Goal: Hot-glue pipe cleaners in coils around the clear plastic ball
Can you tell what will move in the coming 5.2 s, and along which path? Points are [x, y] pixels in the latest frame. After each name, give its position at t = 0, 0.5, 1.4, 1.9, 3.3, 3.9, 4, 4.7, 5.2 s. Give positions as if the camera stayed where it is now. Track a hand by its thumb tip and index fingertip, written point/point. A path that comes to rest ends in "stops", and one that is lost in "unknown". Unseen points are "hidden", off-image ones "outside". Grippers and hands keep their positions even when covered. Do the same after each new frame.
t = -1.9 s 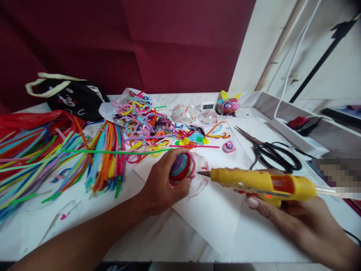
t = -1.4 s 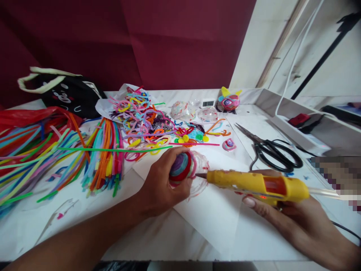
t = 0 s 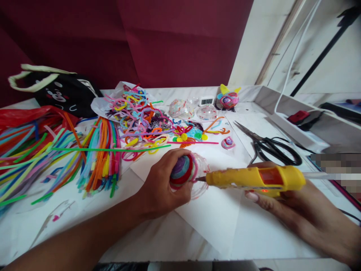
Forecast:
yellow hot glue gun: [259, 180] [257, 176] [256, 178] [256, 180] [252, 176] [251, 178] [250, 179] [263, 182] [263, 182]
clear plastic ball with pipe cleaner coils: [188, 173] [189, 174] [189, 174] [189, 174] [188, 175] [191, 180] stops
left hand: [188, 180]/[192, 155] [188, 181]/[192, 156] [189, 182]/[193, 158] [189, 181]/[192, 157] [187, 183]/[193, 159] [188, 190]/[198, 163] [188, 191]/[198, 164] [191, 193]/[198, 166] [192, 192]/[198, 165]

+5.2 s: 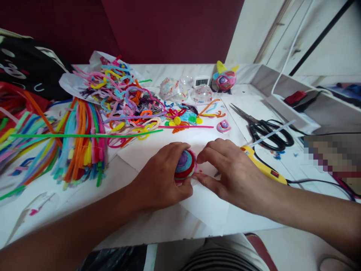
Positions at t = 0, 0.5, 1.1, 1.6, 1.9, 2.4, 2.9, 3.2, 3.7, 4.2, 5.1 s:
yellow hot glue gun: [259, 163] [259, 163] [254, 163] [250, 162] [247, 162] [247, 160] [258, 153] [270, 146] [265, 158] [260, 159] [254, 163]
left hand: [185, 177]/[192, 149] [185, 178]/[191, 153] [184, 177]/[187, 146] [183, 177]/[190, 149] [181, 176]/[191, 149] [179, 169]/[186, 143] [179, 164]/[185, 143] [179, 166]/[186, 143] [181, 170]/[188, 144] [181, 171]/[188, 144] [180, 166]/[186, 143]
right hand: [196, 171]/[198, 166] [194, 171]/[198, 166] [200, 167]/[197, 167] [197, 165]/[193, 165] [231, 161]/[223, 157] [254, 170]/[254, 168] unknown

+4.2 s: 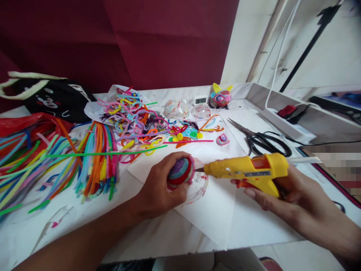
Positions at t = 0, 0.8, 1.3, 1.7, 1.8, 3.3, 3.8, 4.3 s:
yellow hot glue gun: [253, 171] [250, 174] [250, 171] [251, 177] [251, 180] [252, 181] [252, 173] hidden
right hand: [248, 190]/[247, 173] [245, 197]/[240, 177] [246, 191]/[244, 175] unknown

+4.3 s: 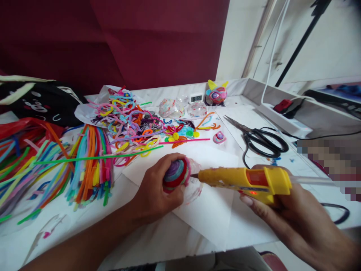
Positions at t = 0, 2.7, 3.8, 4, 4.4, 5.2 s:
yellow hot glue gun: hidden hidden [260, 178] [257, 178] [253, 178] [256, 186]

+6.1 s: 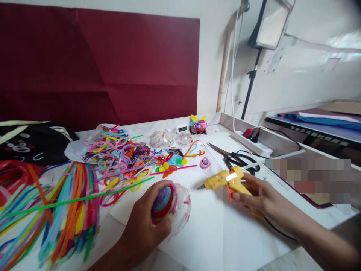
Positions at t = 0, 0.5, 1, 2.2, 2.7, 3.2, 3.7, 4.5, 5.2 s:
yellow hot glue gun: [231, 181] [227, 194] [227, 198] stops
clear plastic ball with pipe cleaner coils: [170, 206] [172, 206] [176, 214] [179, 217] [180, 216] [180, 217] [179, 216] [179, 217] [171, 216]
pink pipe cleaner: hidden hidden hidden hidden hidden [97, 138] [104, 85] [156, 118] [157, 131]
left hand: [165, 210]/[171, 184] [163, 216]/[173, 185] [170, 232]/[181, 193] [174, 237]/[183, 199] [175, 239]/[183, 202] [178, 235]/[183, 201] [174, 236]/[182, 202] [178, 234]/[183, 200] [131, 168]/[131, 159]
right hand: [231, 193]/[229, 184] [232, 187]/[227, 181] [189, 169]/[184, 172] [140, 153]/[142, 150] [130, 151]/[132, 146] [90, 137]/[93, 135] [117, 94]/[116, 98] [163, 123]/[165, 128] [170, 134]/[171, 143]

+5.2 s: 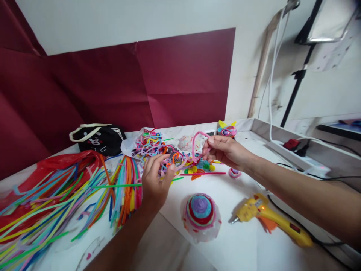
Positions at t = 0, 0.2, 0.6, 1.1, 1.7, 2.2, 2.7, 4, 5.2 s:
pink pipe cleaner: [195, 137] [190, 146] [190, 139] [198, 140] [221, 115] [206, 140] [218, 146] [251, 193] [242, 203]
left hand: [173, 166]/[171, 158] [187, 164]/[184, 153] [186, 162]/[183, 154] [172, 166]/[174, 167] [168, 179]/[176, 176] [186, 155]/[185, 149] [199, 157]/[196, 162] [224, 199]/[218, 200] [228, 208]/[230, 220]
right hand: [207, 141]/[207, 149] [203, 152]/[202, 160] [204, 145]/[201, 152] [212, 141]/[212, 149] [226, 119]/[221, 119] [217, 144]/[217, 151] [231, 152]/[231, 159] [295, 207]/[279, 195] [245, 205]/[251, 217]

